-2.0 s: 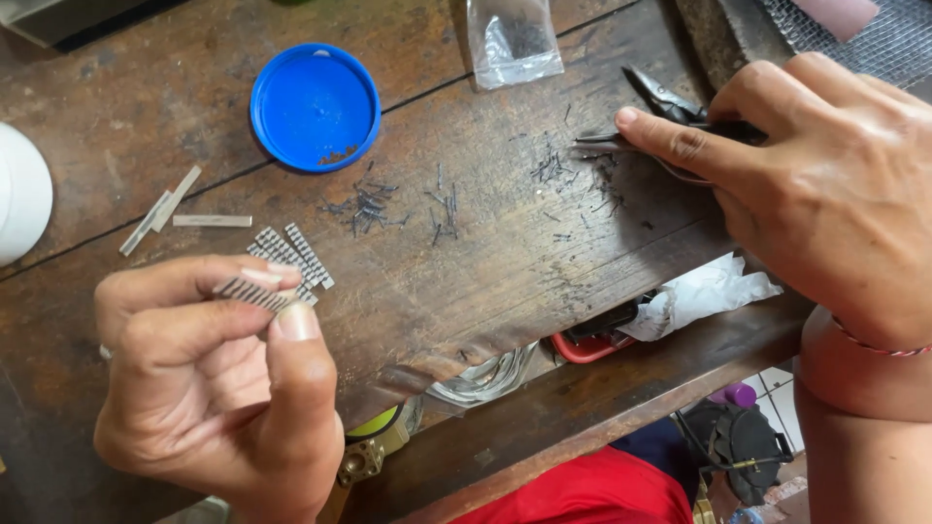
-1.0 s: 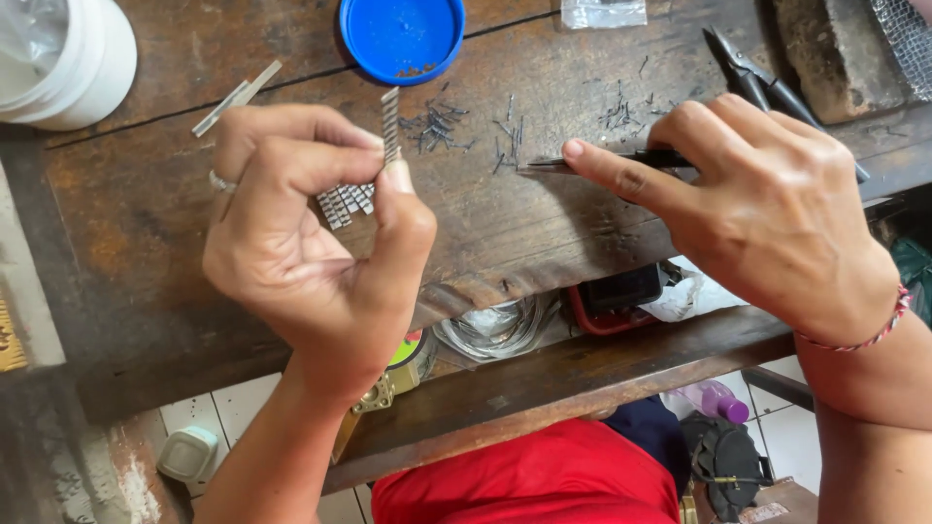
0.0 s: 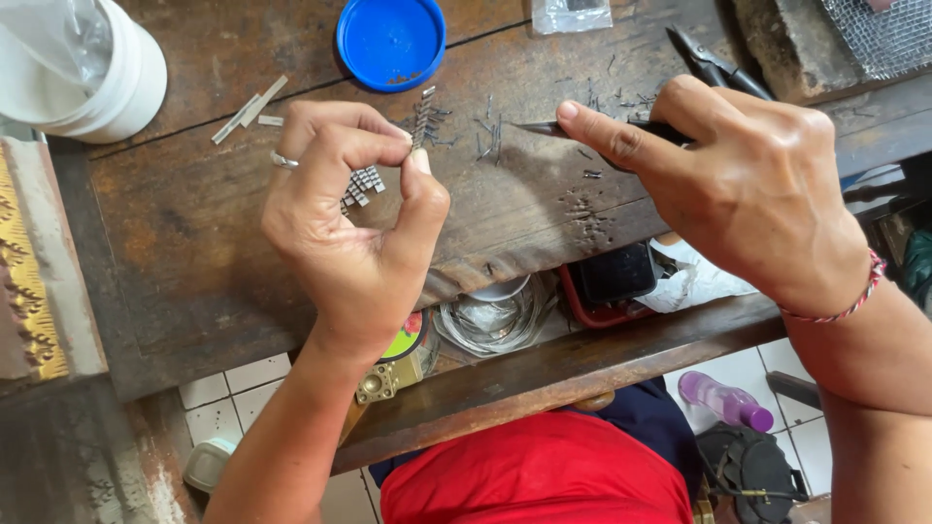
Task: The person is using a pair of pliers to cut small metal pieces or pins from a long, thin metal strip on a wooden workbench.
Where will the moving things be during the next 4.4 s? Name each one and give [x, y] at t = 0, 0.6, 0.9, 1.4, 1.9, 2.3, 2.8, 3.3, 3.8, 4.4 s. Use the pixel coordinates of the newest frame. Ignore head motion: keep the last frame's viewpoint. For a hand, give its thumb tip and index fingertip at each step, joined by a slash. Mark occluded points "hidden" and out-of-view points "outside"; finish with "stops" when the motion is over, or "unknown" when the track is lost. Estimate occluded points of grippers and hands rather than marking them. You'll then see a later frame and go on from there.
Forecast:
thin metal strip wrapped with dark wire: [422, 119] [484, 136] [502, 137] [512, 76] [501, 119] [515, 131] [530, 140] [536, 143] [532, 137] [542, 137]
steel needle-nose pliers: [597, 131] [591, 199] [601, 181] [600, 172] [583, 202] [607, 221] [595, 219] [590, 222] [586, 217] [596, 218]
left hand: [413, 155]/[407, 163] [496, 172]/[474, 179] [505, 172]/[486, 169] [519, 124]/[508, 138] [512, 160]/[501, 175] [521, 171]/[511, 177] [530, 176]/[527, 183] [532, 179]/[525, 182] [527, 176]/[524, 174] [539, 181]/[536, 180]
right hand: [647, 107]/[563, 110] [597, 233]/[542, 187] [608, 216]/[547, 170] [637, 178]/[589, 132] [625, 211]/[586, 173] [607, 231]/[597, 179] [603, 232]/[590, 180] [606, 235]/[585, 186] [616, 229]/[584, 186] [627, 221]/[588, 179]

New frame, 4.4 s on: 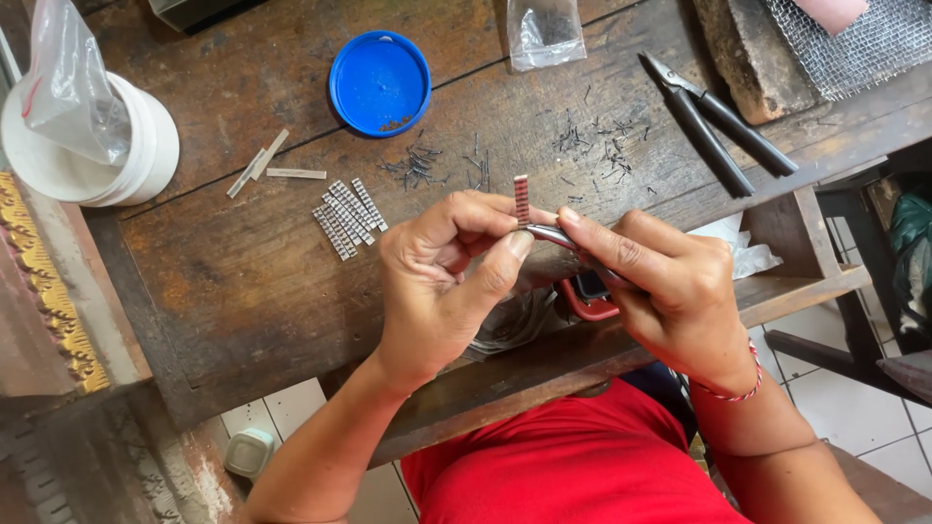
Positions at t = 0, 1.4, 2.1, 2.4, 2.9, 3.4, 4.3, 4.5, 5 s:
thin metal strip wrapped with dark wire: [521, 202] [515, 225] [501, 199] [506, 181] [505, 190] [288, 158] [527, 306] [524, 302] [518, 303]
steel needle-nose pliers: [578, 250] [588, 278] [571, 241] [571, 237] [570, 237] [543, 160] [452, 86] [442, 93] [443, 97]
left hand: [521, 240]/[518, 240] [539, 260]/[560, 240] [523, 228]/[518, 219] [522, 227]/[518, 215] [503, 226]/[500, 230] [314, 186]/[317, 193] [507, 285]/[496, 317] [501, 286]/[495, 312] [485, 279]/[490, 305]
right hand: [607, 249]/[568, 218] [582, 308]/[549, 262] [615, 254]/[573, 208] [578, 249]/[561, 200] [592, 244]/[556, 201] [576, 149]/[523, 126] [492, 17]/[419, 74] [466, 55]/[417, 84] [477, 82]/[400, 91]

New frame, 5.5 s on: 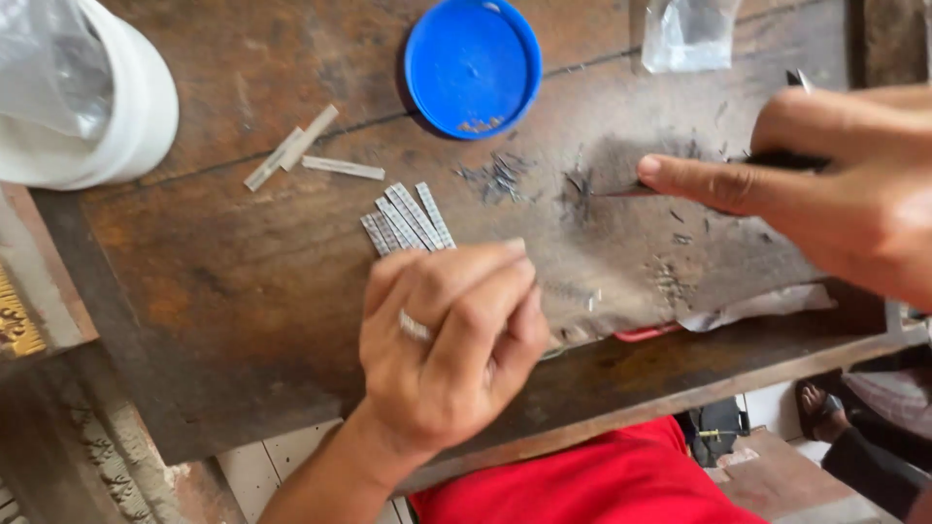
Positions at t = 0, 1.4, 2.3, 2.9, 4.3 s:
thin metal strip wrapped with dark wire: hidden [622, 270] [571, 240] [565, 234] [550, 230]
steel needle-nose pliers: [684, 182] [689, 238] [671, 247] [669, 250] [661, 234]
left hand: [529, 295]/[529, 273] [591, 285]/[594, 260] [531, 275]/[534, 267] [525, 269]/[530, 266] [511, 278]/[515, 268]
right hand: [770, 168]/[649, 143] [755, 230]/[642, 232] [678, 241]/[621, 234] [716, 238]/[611, 239] [704, 243]/[614, 227]

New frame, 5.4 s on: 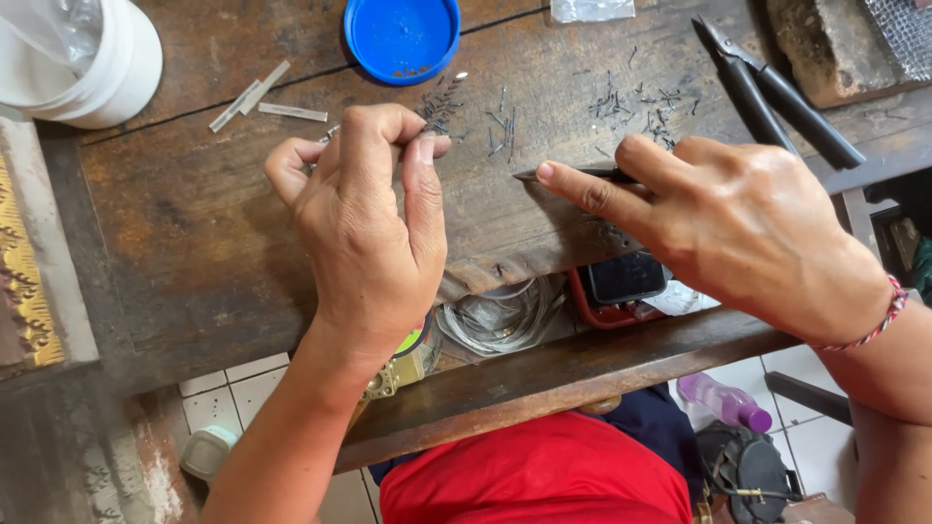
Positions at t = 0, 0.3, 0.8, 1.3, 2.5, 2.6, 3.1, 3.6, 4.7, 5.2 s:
thin metal strip wrapped with dark wire: [444, 102] [446, 105] [498, 137] [518, 159] [551, 174] [551, 176] [558, 180] [494, 49] [529, 105] [518, 104]
steel needle-nose pliers: [594, 173] [593, 173] [604, 184] [613, 173] [612, 180] [613, 181] [608, 181] [661, 155] [627, 176] [622, 173]
left hand: [412, 140]/[424, 145] [411, 143]/[422, 147] [458, 159]/[466, 165] [485, 173]/[484, 175] [509, 187]/[519, 184] [508, 186]/[518, 185] [512, 186]/[523, 187] [502, 112]/[505, 115] [541, 154]/[535, 151] [543, 156]/[530, 151]
right hand: [654, 181]/[545, 166] [649, 185]/[542, 166] [635, 189]/[550, 179] [650, 166]/[558, 163] [623, 165]/[561, 168] [615, 172]/[557, 169] [617, 174]/[564, 172] [651, 169]/[627, 113] [639, 183]/[598, 138] [625, 191]/[597, 136]

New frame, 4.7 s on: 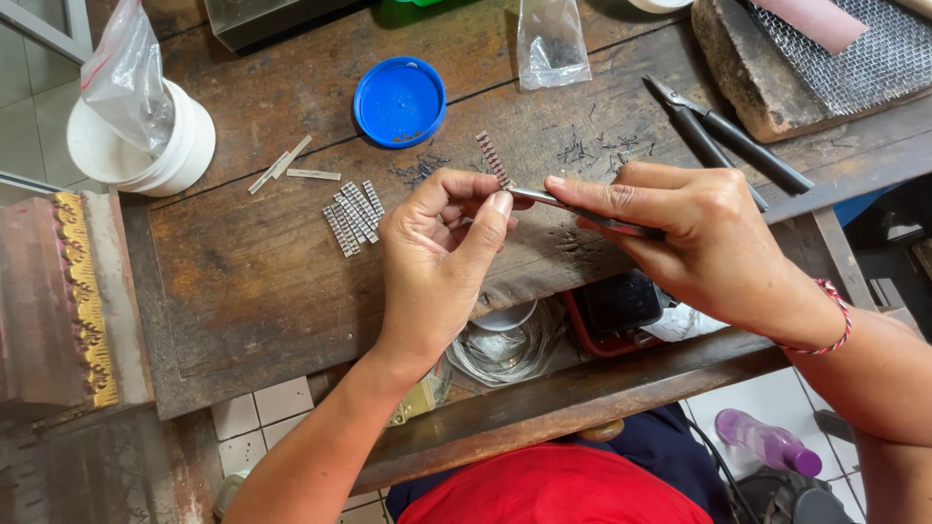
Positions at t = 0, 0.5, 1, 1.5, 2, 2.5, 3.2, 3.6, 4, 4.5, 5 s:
thin metal strip wrapped with dark wire: [492, 160] [482, 160] [483, 176] [478, 177] [489, 179] [505, 150] [412, 152] [392, 162] [382, 156] [379, 163] [366, 163]
steel needle-nose pliers: [582, 213] [577, 210] [578, 220] [576, 213] [574, 218] [575, 208] [626, 143] [665, 111] [649, 132] [653, 130] [669, 114]
left hand: [505, 199]/[502, 196] [507, 200]/[497, 197] [505, 205]/[496, 206] [499, 204]/[493, 207] [502, 210]/[499, 210] [507, 203]/[503, 193] [411, 180]/[408, 181] [375, 181]/[372, 182] [363, 179]/[363, 179] [367, 181]/[359, 184] [363, 186]/[350, 184]
right hand: [595, 218]/[553, 183] [584, 225]/[551, 181] [583, 230]/[550, 187] [613, 207]/[554, 184] [605, 207]/[551, 192] [612, 202]/[556, 181] [642, 130]/[612, 113] [668, 97]/[653, 70] [641, 113]/[627, 93] [672, 104]/[635, 90] [696, 92]/[656, 78]

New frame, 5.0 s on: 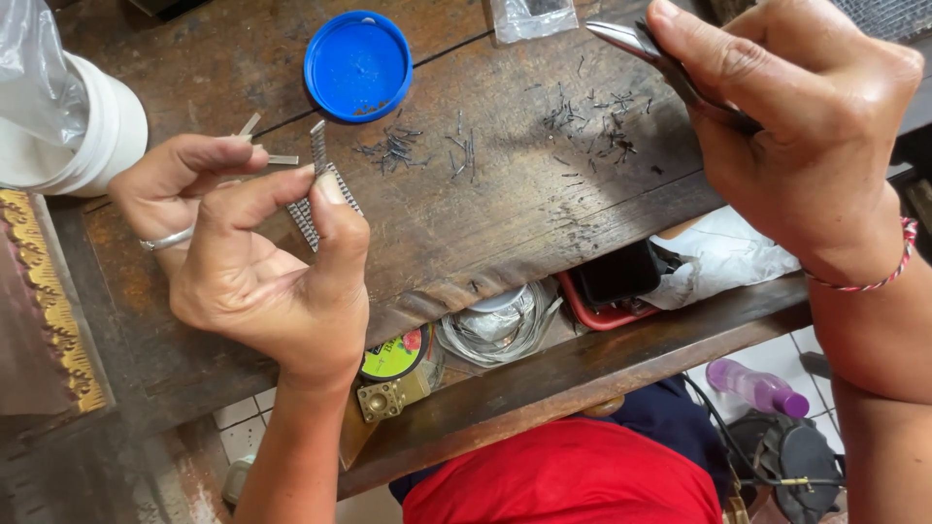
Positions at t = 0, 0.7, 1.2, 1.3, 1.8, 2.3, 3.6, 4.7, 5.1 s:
thin metal strip wrapped with dark wire: [319, 150] [335, 138] [307, 146] [303, 149] [312, 144] [303, 143] [439, 176] [307, 130] [310, 129]
steel needle-nose pliers: [670, 65] [632, 98] [512, 170] [497, 174] [497, 156] [631, 72] [671, 71] [647, 69] [617, 81]
left hand: [319, 179]/[303, 178] [322, 173]/[308, 179] [282, 184]/[289, 185] [278, 185]/[288, 187] [293, 176]/[289, 182] [297, 181]/[285, 194] [418, 199]/[410, 211] [312, 176]/[300, 184] [312, 175]/[301, 181]
right hand: [701, 37]/[656, 22] [623, 97]/[619, 39] [499, 179]/[480, 155] [485, 186]/[473, 168] [485, 165]/[470, 146] [609, 72]/[613, 47] [692, 54]/[718, 95] [699, 62]/[710, 93] [651, 66]/[610, 44]

